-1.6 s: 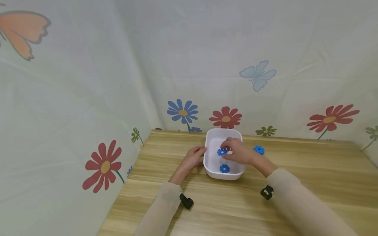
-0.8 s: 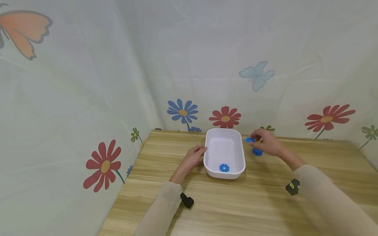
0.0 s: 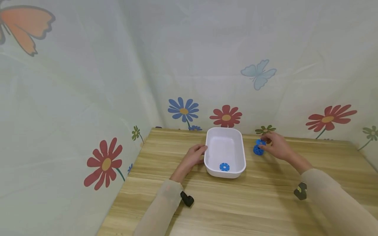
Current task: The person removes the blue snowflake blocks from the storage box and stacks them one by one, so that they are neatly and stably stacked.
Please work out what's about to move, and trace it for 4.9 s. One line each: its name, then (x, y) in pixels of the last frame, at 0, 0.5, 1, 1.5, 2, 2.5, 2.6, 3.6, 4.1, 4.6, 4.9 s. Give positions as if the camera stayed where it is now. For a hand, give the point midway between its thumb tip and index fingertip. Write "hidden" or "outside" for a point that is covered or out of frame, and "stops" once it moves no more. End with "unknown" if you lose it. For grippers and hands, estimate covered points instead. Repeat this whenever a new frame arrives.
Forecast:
right hand: (254, 142) (256, 141) (254, 145) (253, 147) (253, 148) (253, 147) (252, 147) (251, 147) (250, 141) (227, 152) (221, 159)

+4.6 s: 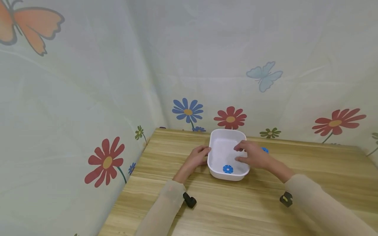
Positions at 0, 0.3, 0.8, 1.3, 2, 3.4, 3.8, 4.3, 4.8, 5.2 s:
blue snowflake block: (228, 169) (228, 169) (228, 169) (228, 169) (228, 169) (230, 167) (229, 167) (228, 162) (237, 153) (239, 154)
right hand: (230, 154) (225, 160) (222, 162) (220, 166) (222, 168) (223, 168) (222, 168) (221, 162) (230, 153) (231, 154)

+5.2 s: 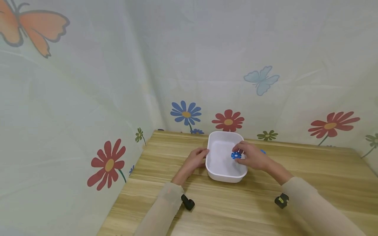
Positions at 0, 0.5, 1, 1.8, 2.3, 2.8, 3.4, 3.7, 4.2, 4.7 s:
blue snowflake block: (236, 155) (233, 157) (233, 157) (245, 151) (257, 148) (261, 151) stops
right hand: (229, 156) (226, 157) (226, 157) (238, 150) (249, 147) (253, 149) stops

